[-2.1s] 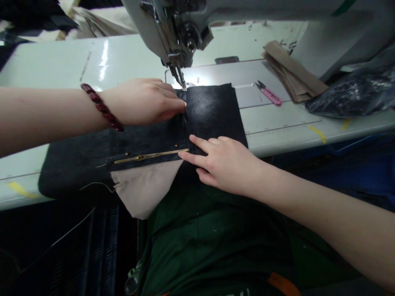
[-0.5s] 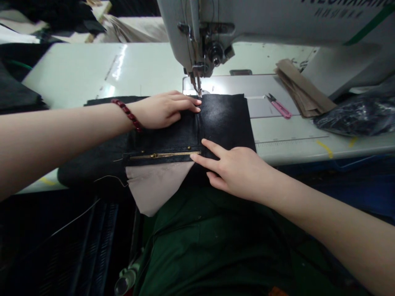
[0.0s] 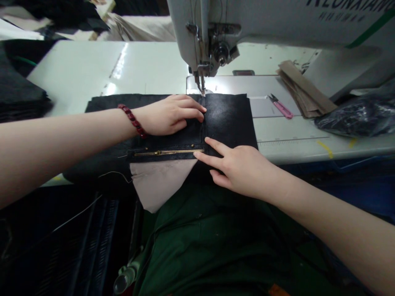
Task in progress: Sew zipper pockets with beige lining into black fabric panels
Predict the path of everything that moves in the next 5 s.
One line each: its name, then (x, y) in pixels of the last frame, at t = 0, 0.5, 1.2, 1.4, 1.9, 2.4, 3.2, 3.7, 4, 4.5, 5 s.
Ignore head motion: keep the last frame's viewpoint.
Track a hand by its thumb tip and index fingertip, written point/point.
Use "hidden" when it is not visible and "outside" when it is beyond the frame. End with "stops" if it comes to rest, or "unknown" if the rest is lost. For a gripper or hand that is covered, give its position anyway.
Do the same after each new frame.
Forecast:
black fabric panel with zipper and beige lining: (176, 146) (176, 147) (176, 148) (176, 148) (176, 147) (175, 147) (170, 145) (169, 146) (170, 148) (173, 145) (172, 138)
left hand: (189, 123)/(205, 123) (190, 135)/(206, 136) (188, 142)/(204, 140) (189, 138)/(205, 132) (192, 135)/(204, 127) (184, 140)/(199, 141) (201, 137)/(198, 128) (199, 140)/(203, 112) (200, 141)/(203, 112) (200, 138)/(203, 110) (199, 132)/(202, 105)
right hand: (213, 170)/(198, 153) (213, 169)/(197, 154) (215, 169)/(197, 154) (214, 171)/(197, 153) (214, 170)/(198, 153) (214, 169)/(197, 154) (213, 174)/(194, 155) (215, 177)/(194, 158) (212, 178)/(194, 159) (209, 176)/(194, 155) (208, 170)/(193, 149)

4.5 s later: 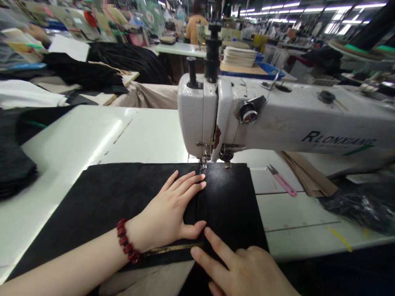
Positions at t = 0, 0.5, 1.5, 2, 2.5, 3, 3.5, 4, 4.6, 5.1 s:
black fabric panel with zipper and beige lining: (169, 235) (170, 226) (166, 229) (165, 230) (165, 229) (166, 218) (168, 204) (169, 191) (169, 178) (170, 174)
left hand: (202, 223)/(207, 186) (202, 214)/(206, 180) (185, 233)/(205, 222) (186, 231)/(205, 219) (184, 229)/(205, 217) (183, 219)/(205, 209) (184, 206)/(204, 198) (185, 194)/(203, 186) (187, 179)/(201, 173) (187, 178)/(201, 173)
right hand: (211, 284)/(194, 247) (211, 276)/(193, 238) (209, 278)/(197, 239) (208, 279)/(196, 237) (208, 280)/(195, 236) (207, 272)/(195, 226) (204, 253)/(195, 213) (201, 231)/(196, 198) (200, 209)/(195, 182) (200, 203)/(196, 179)

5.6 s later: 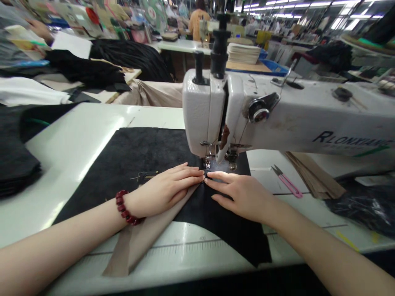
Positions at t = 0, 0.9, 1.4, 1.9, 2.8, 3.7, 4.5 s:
black fabric panel with zipper and beige lining: (172, 175) (173, 168) (174, 164) (175, 162) (174, 163) (174, 211) (186, 209)
left hand: (188, 188)/(205, 181) (189, 181)/(204, 175) (191, 174)/(203, 169) (191, 172)/(203, 168) (190, 172)/(203, 170) (196, 214)/(191, 187) (211, 220)/(210, 201)
right hand: (216, 196)/(205, 181) (217, 188)/(205, 175) (218, 179)/(218, 182) (220, 178)/(221, 184) (220, 178)/(213, 176) (254, 204)/(241, 189) (252, 196)/(236, 183)

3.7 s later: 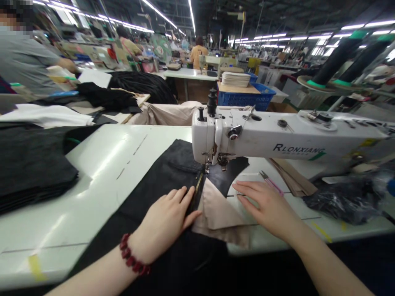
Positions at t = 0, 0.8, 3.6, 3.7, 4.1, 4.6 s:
black fabric panel with zipper and beige lining: (182, 206) (191, 205) (188, 200) (189, 199) (189, 194) (187, 206)
left hand: (198, 209)/(195, 188) (210, 213)/(210, 199) (165, 200)/(179, 184) (163, 200)/(177, 186) (160, 203)/(167, 185) (161, 196)/(169, 176)

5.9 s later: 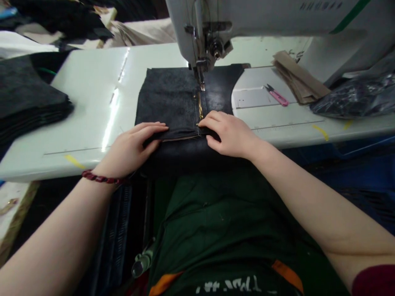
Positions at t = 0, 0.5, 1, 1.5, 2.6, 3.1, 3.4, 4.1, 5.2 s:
left hand: (158, 142)/(167, 130) (164, 140)/(163, 128) (164, 132)/(160, 126) (148, 133)/(142, 128) (141, 155)/(149, 136) (195, 139)/(198, 132) (193, 135)/(196, 130) (188, 137)/(190, 128) (188, 135)/(190, 128)
right hand: (207, 136)/(200, 127) (197, 136)/(194, 125) (186, 131)/(190, 129) (188, 127)/(187, 130) (205, 135)/(192, 132) (212, 137)/(202, 130) (206, 130)/(202, 129) (199, 134)/(197, 138) (200, 130)/(197, 131)

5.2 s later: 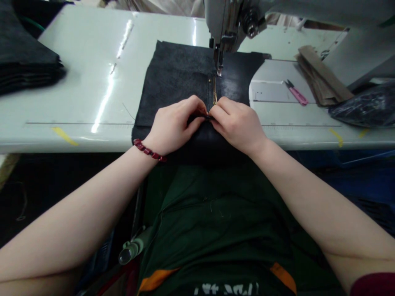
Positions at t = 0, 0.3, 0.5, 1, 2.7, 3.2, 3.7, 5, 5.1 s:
black fabric panel with zipper and beige lining: (197, 106) (198, 106) (198, 106) (204, 108) (211, 111) (204, 101) (203, 101) (198, 104) (198, 104)
pink thread snips: (297, 94) (297, 94) (297, 94) (297, 94) (297, 94) (297, 94) (297, 94) (238, 76) (234, 77)
left hand: (202, 121)/(204, 114) (200, 120)/(202, 120) (198, 127)/(208, 126) (194, 137)/(215, 124) (196, 111)/(201, 111) (204, 150)/(219, 120) (209, 125)/(211, 121) (211, 125)/(216, 79) (209, 125)/(216, 81)
right hand: (216, 116)/(211, 118) (214, 117)/(208, 120) (220, 120)/(210, 122) (246, 138)/(231, 135) (226, 152)/(217, 149) (238, 203)/(239, 207) (230, 138)/(218, 123) (238, 80)/(242, 88) (233, 80)/(237, 88)

